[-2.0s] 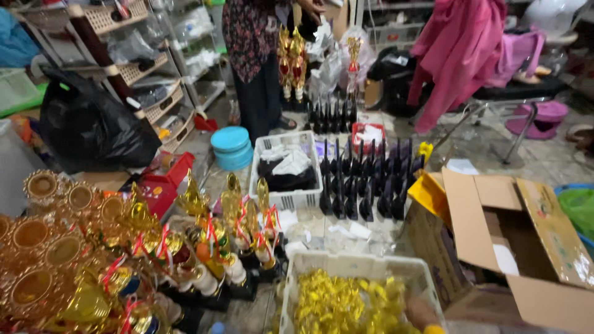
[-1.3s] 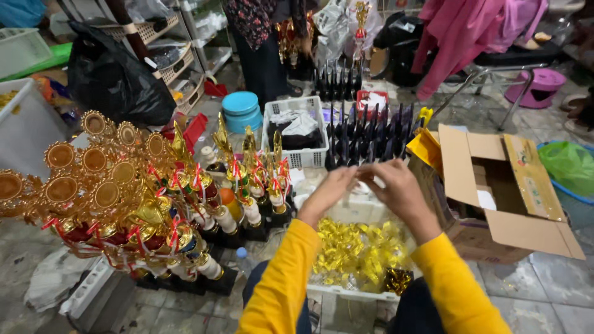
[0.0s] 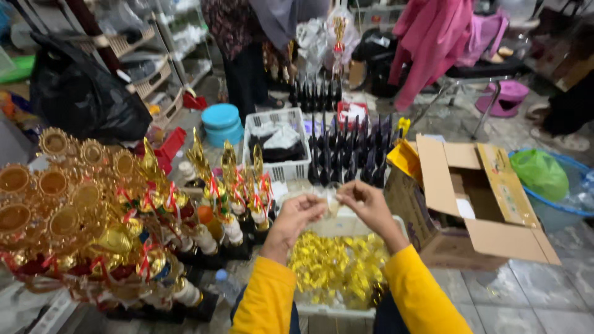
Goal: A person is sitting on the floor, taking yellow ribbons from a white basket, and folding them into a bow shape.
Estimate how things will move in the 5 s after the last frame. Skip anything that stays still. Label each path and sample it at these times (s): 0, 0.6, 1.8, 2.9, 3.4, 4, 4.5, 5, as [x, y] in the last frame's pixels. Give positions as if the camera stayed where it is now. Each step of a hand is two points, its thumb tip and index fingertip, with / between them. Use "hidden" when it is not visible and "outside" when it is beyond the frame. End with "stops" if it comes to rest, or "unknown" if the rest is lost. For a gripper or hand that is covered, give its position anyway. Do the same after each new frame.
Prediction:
sheer yellow ribbon: [331, 201] [332, 194] [331, 187] [337, 193] [335, 195] [334, 197] [321, 195] [322, 194]
left hand: [325, 205]/[323, 200] [332, 197]/[327, 193] [335, 201]/[331, 199] [340, 203]/[335, 204] [336, 201]/[329, 199] [336, 202]/[330, 198] [322, 200]/[317, 195] [324, 199]/[318, 194]
right hand: [336, 201]/[339, 195] [335, 195]/[342, 190] [338, 200]/[346, 177] [336, 204]/[341, 178] [336, 201]/[340, 181] [337, 204]/[341, 181] [370, 226]/[371, 216] [386, 298]/[384, 291]

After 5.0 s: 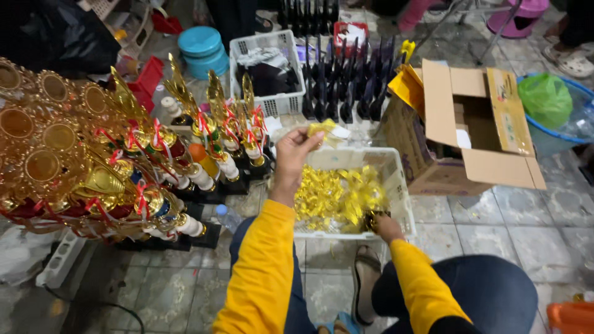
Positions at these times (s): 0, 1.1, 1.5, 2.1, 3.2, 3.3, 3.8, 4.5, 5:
sheer yellow ribbon: [322, 128] [333, 129] [332, 130] [329, 131] [326, 128] [329, 129] [335, 132] [325, 146] [330, 131]
gold twist tie: hidden [353, 96] [340, 135] [326, 143] [329, 145] [330, 146] [339, 148] [332, 150] [333, 141]
left hand: [324, 134]/[318, 129] [330, 135]/[328, 131] [327, 132]/[330, 130] [327, 132]/[324, 127] [323, 128]/[321, 122] [324, 129]/[324, 123] [331, 132]/[332, 127] [330, 142]/[324, 141] [330, 134]/[326, 129]
right hand: [376, 225]/[375, 219] [384, 114]/[387, 105] [355, 142]/[354, 128] [330, 142]/[332, 133] [330, 143]/[331, 135] [331, 145]/[335, 141] [345, 139]/[342, 140] [332, 149]/[339, 145] [331, 149]/[334, 139]

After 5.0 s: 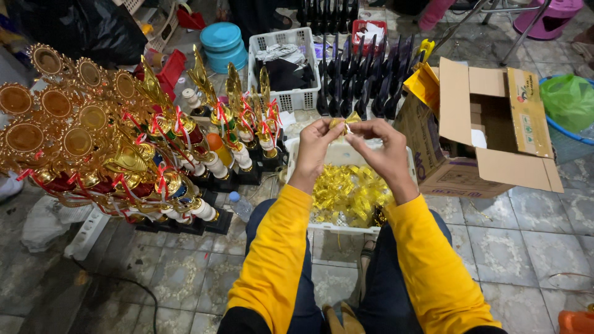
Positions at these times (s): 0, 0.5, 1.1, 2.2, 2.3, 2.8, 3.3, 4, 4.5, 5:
sheer yellow ribbon: [345, 121] [346, 120] [345, 119] [361, 120] [360, 120] [356, 129] [351, 127] [362, 119] [357, 126] [357, 125]
left hand: [345, 124]/[342, 119] [348, 124]/[346, 119] [347, 122]/[343, 126] [362, 133]/[358, 125] [357, 133]/[356, 124] [341, 121]/[349, 127] [347, 134]/[348, 128] [355, 127]/[356, 124] [347, 131]/[348, 129] [352, 130]/[351, 124]
right hand: [346, 137]/[350, 127] [349, 133]/[349, 129] [352, 132]/[356, 128] [365, 128]/[364, 126] [363, 127]/[360, 127] [363, 129]/[361, 128] [356, 136]/[356, 134] [357, 130]/[362, 131] [351, 140]/[356, 123] [358, 128]/[359, 127]

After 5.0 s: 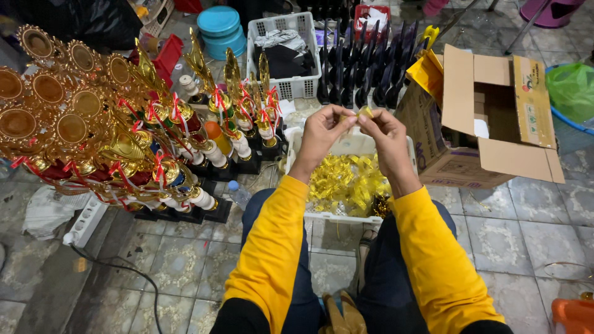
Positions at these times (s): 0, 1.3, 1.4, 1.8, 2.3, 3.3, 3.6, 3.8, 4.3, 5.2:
sheer yellow ribbon: [360, 114] [342, 122] [345, 125] [347, 154] hidden hidden hidden hidden hidden hidden
sheer yellow ribbon: hidden hidden hidden hidden hidden hidden [365, 126] [352, 126] [336, 119] [344, 115]
left hand: [356, 120]/[354, 114] [341, 122]/[337, 119] [346, 125]/[342, 121] [339, 125]/[329, 113] [329, 129]/[322, 117] [330, 132]/[326, 122] [341, 133]/[342, 127] [352, 132]/[354, 138] [335, 122]/[342, 119] [347, 118]/[340, 114]
right hand: [361, 118]/[362, 116] [342, 136]/[343, 134] [344, 139]/[347, 136] [348, 161]/[348, 153] [337, 210]/[345, 208] [385, 161]/[390, 157] [373, 133]/[371, 127] [357, 128]/[353, 124] [356, 127]/[351, 112] [347, 127]/[352, 110]

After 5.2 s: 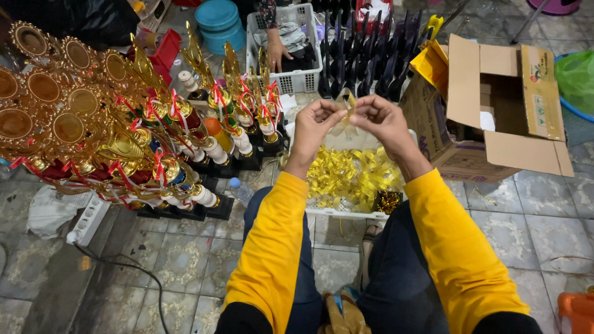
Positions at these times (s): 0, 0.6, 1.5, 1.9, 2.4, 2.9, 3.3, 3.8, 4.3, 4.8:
left hand: [349, 111]/[341, 107] [346, 116]/[341, 111] [346, 113]/[341, 106] [349, 118]/[346, 110] [347, 114]/[343, 105] [350, 119]/[348, 113] [346, 113]/[342, 108] [353, 120]/[350, 112] [348, 119]/[339, 101] [351, 119]/[339, 93]
right hand: [349, 121]/[354, 103] [349, 119]/[357, 96] [349, 114]/[357, 92] [347, 114]/[354, 79] [350, 113]/[361, 84] [350, 115]/[354, 83] [350, 113]/[360, 84] [346, 119]/[349, 88] [349, 115]/[356, 87] [346, 118]/[354, 85]

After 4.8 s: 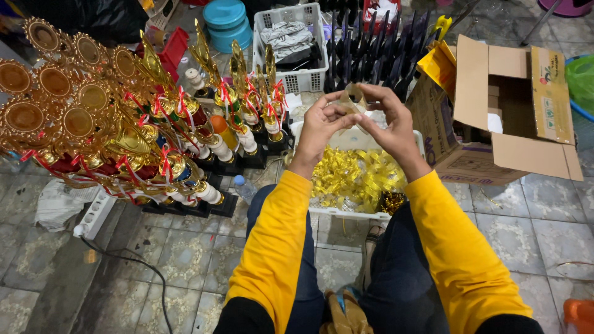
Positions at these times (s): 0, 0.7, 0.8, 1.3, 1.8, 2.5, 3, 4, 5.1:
sheer yellow ribbon: [350, 101] [355, 110] [355, 110] [350, 110] [344, 102] [333, 102] [337, 105] [334, 99] [335, 97]
gold twist tie: hidden hidden hidden hidden hidden hidden [375, 94] [342, 106] [337, 105]
left hand: [358, 118]/[346, 92] [357, 119]/[352, 108] [357, 119]/[352, 110] [353, 115]/[347, 110] [347, 109]/[341, 103] [335, 107]/[330, 102] [338, 110]/[332, 105] [327, 104]/[329, 104] [335, 100]/[329, 93]
right hand: [353, 117]/[362, 84] [358, 114]/[366, 98] [358, 116]/[365, 98] [379, 124]/[383, 114] [392, 197]/[392, 192] [409, 181]/[410, 182] [399, 103]/[405, 93] [348, 116]/[348, 110] [340, 112]/[344, 93]

